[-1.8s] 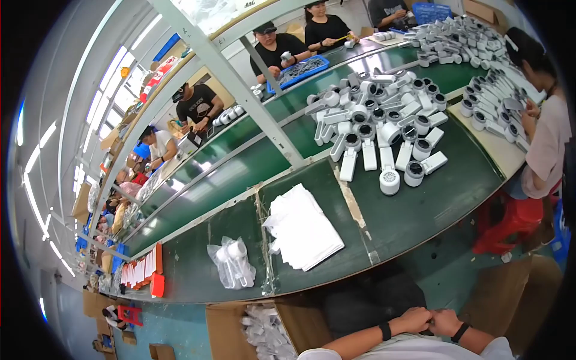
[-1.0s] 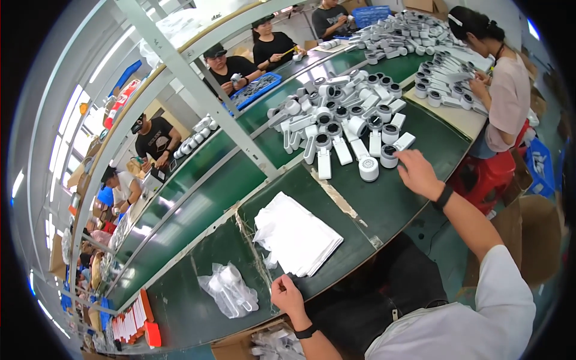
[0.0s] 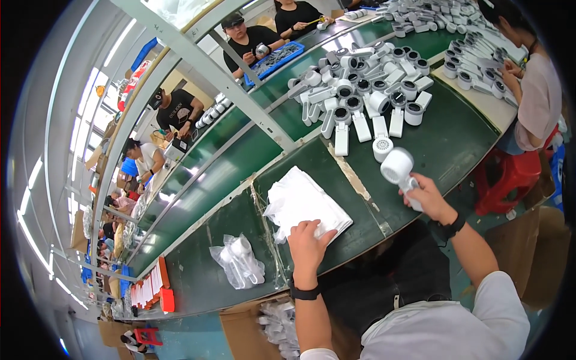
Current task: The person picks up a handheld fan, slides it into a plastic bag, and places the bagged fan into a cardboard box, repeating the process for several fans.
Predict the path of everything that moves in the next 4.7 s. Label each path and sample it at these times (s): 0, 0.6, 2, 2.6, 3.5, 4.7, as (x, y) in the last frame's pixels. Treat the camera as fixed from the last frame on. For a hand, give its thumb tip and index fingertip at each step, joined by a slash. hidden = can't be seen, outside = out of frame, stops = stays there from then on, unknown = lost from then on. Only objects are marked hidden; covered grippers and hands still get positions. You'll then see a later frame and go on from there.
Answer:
white handheld fan: (403, 176) (381, 209) (373, 192) (375, 251) (364, 215) (222, 280)
clear plastic bag: (304, 205) (298, 208) (345, 232) (351, 220) (363, 217) (221, 280)
left hand: (330, 230)/(319, 223) (307, 223)/(305, 222) (338, 239)/(332, 229) (344, 226)/(343, 222) (357, 242)/(345, 228) (226, 289)/(221, 292)
right hand: (408, 193)/(400, 178) (389, 225)/(382, 210) (366, 220)/(364, 202) (395, 257)/(377, 211) (367, 225)/(364, 215) (364, 224)/(364, 222)

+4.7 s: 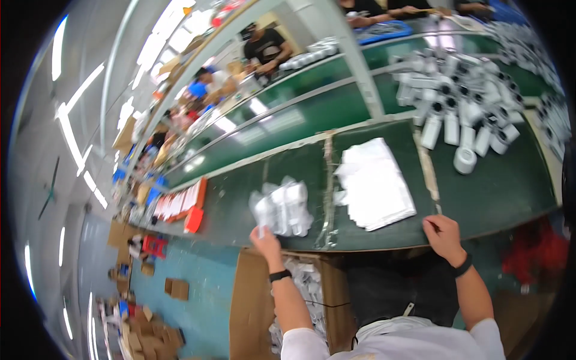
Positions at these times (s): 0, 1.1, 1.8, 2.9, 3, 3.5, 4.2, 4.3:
bunch of bagged white fans: (291, 207) (286, 202) (282, 205) (286, 325) (279, 321) (284, 310) hidden hidden
left hand: (265, 225)/(258, 226) (298, 214)/(284, 209) (293, 219)/(276, 212) (297, 327)/(292, 330) (287, 324)/(285, 329) (259, 295)/(258, 295) (287, 239)/(283, 233) (284, 243)/(280, 238)
right hand: (428, 222)/(427, 220) (435, 220)/(435, 220) (433, 226)/(435, 225) (443, 220)/(443, 219) (442, 219)/(442, 218) stops

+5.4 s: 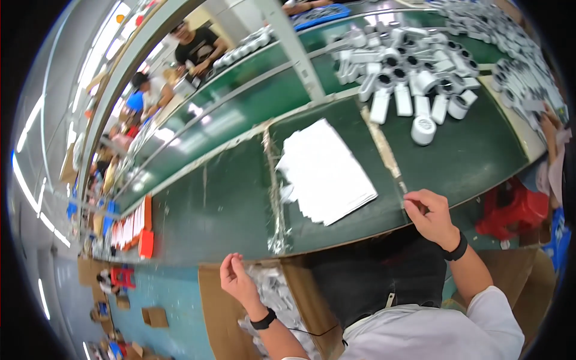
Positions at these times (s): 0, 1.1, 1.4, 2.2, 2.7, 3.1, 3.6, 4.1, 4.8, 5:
white handheld fan: (423, 123) (410, 149) (411, 164) (404, 168) (404, 168) (401, 168) (358, 171) (370, 156) (400, 203) (389, 234)
clear plastic bag: hidden hidden (326, 164) (326, 164) (323, 162) (320, 162) (340, 202) (344, 196) (349, 193) (359, 191)
left hand: (233, 259)/(232, 254) (301, 202)/(300, 196) (323, 170)/(320, 166) (334, 180)/(329, 170) (328, 180)/(324, 176) (327, 183)/(327, 179) (341, 186)/(341, 182) (335, 190)/(331, 184) (334, 195)/(335, 190) (347, 191)/(349, 190)
right hand: (411, 200)/(410, 196) (413, 162)/(407, 161) (404, 180)/(400, 177) (397, 187)/(393, 181) (397, 187)/(393, 182) (395, 187)/(392, 180) (356, 204)/(362, 178) (362, 190)/(362, 176) (404, 223)/(397, 194) (405, 248)/(395, 194)

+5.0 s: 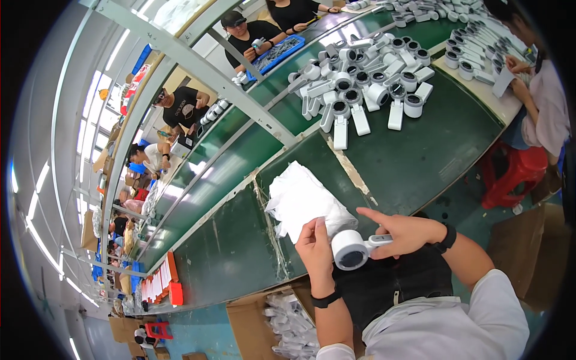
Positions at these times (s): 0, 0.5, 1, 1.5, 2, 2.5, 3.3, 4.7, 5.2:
white handheld fan: (358, 247) (345, 230) (343, 208) (291, 239) (232, 252) (238, 249) stops
clear plastic bag: (331, 217) (330, 223) (343, 210) (295, 239) (233, 252) stops
white handheld fan: (417, 101) (417, 101) (417, 101) (417, 101) (417, 101) (417, 101) (421, 101) (375, 199) (361, 201)
left hand: (320, 220)/(323, 218) (327, 234)/(324, 231) (344, 249)/(332, 233) (308, 253)/(303, 237) (244, 263)/(236, 264) (257, 252)/(244, 256) (277, 251)/(276, 252) (329, 235)/(327, 232) (333, 240)/(330, 238)
right hand: (377, 256)/(361, 212) (350, 241)/(345, 216) (348, 213)/(350, 192) (342, 226)/(337, 221) (358, 217)/(358, 214) (359, 220)/(360, 217) (437, 108)/(423, 92) (371, 230)/(370, 216) (355, 230)/(355, 217)

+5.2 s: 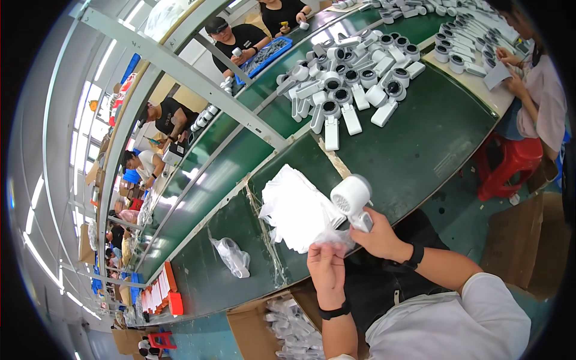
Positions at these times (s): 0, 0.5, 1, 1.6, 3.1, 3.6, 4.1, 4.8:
white handheld fan: (355, 202) (376, 228) (362, 260) (354, 229) (219, 276) (224, 262) stops
clear plastic bag: (331, 238) (338, 243) (339, 229) (341, 225) (218, 275) (222, 262) stops
white handheld fan: (390, 103) (390, 103) (390, 103) (390, 103) (390, 103) (390, 103) (389, 102) (407, 119)
left hand: (328, 244)/(325, 242) (319, 239)/(320, 240) (335, 237)/(333, 235) (343, 239)/(338, 238) (230, 283)/(222, 287) (259, 264)/(254, 263) (279, 254)/(280, 252) (279, 252)/(280, 250)
right hand: (351, 232)/(350, 219) (378, 252)/(373, 235) (381, 269)/(356, 240) (364, 247)/(359, 213) (357, 226)/(359, 226) (355, 228)/(355, 224) (377, 125)/(377, 110) (414, 150)/(412, 130)

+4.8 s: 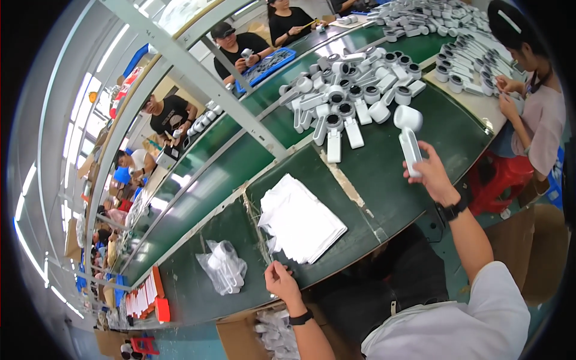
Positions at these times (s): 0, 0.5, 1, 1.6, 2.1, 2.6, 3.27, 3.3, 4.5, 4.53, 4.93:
white handheld fan: (409, 135) (380, 190) (380, 190) (380, 191) (362, 213) (372, 198) (373, 277) (370, 277) (351, 223) (351, 223) (334, 240)
clear plastic bag: (301, 218) (293, 216) (294, 215) (292, 222) (340, 246) (338, 248) (343, 250) (345, 249) (349, 225) (348, 225) (337, 242)
left hand: (276, 262)/(277, 261) (311, 234)/(307, 231) (304, 231)/(302, 230) (281, 231)/(286, 228) (335, 242)/(337, 236) (318, 248)/(321, 239) (327, 241)/(329, 238) (330, 240)/(333, 238) (371, 258)/(370, 249) (367, 258)/(364, 248) (349, 257)/(336, 239)
right hand: (415, 164)/(413, 145) (378, 223)/(371, 212) (379, 224)/(373, 212) (379, 223)/(375, 216) (352, 255)/(352, 237) (358, 234)/(358, 221) (397, 279)/(373, 253) (396, 282)/(370, 253) (361, 236)/(363, 208) (361, 235)/(362, 208) (354, 248)/(349, 234)

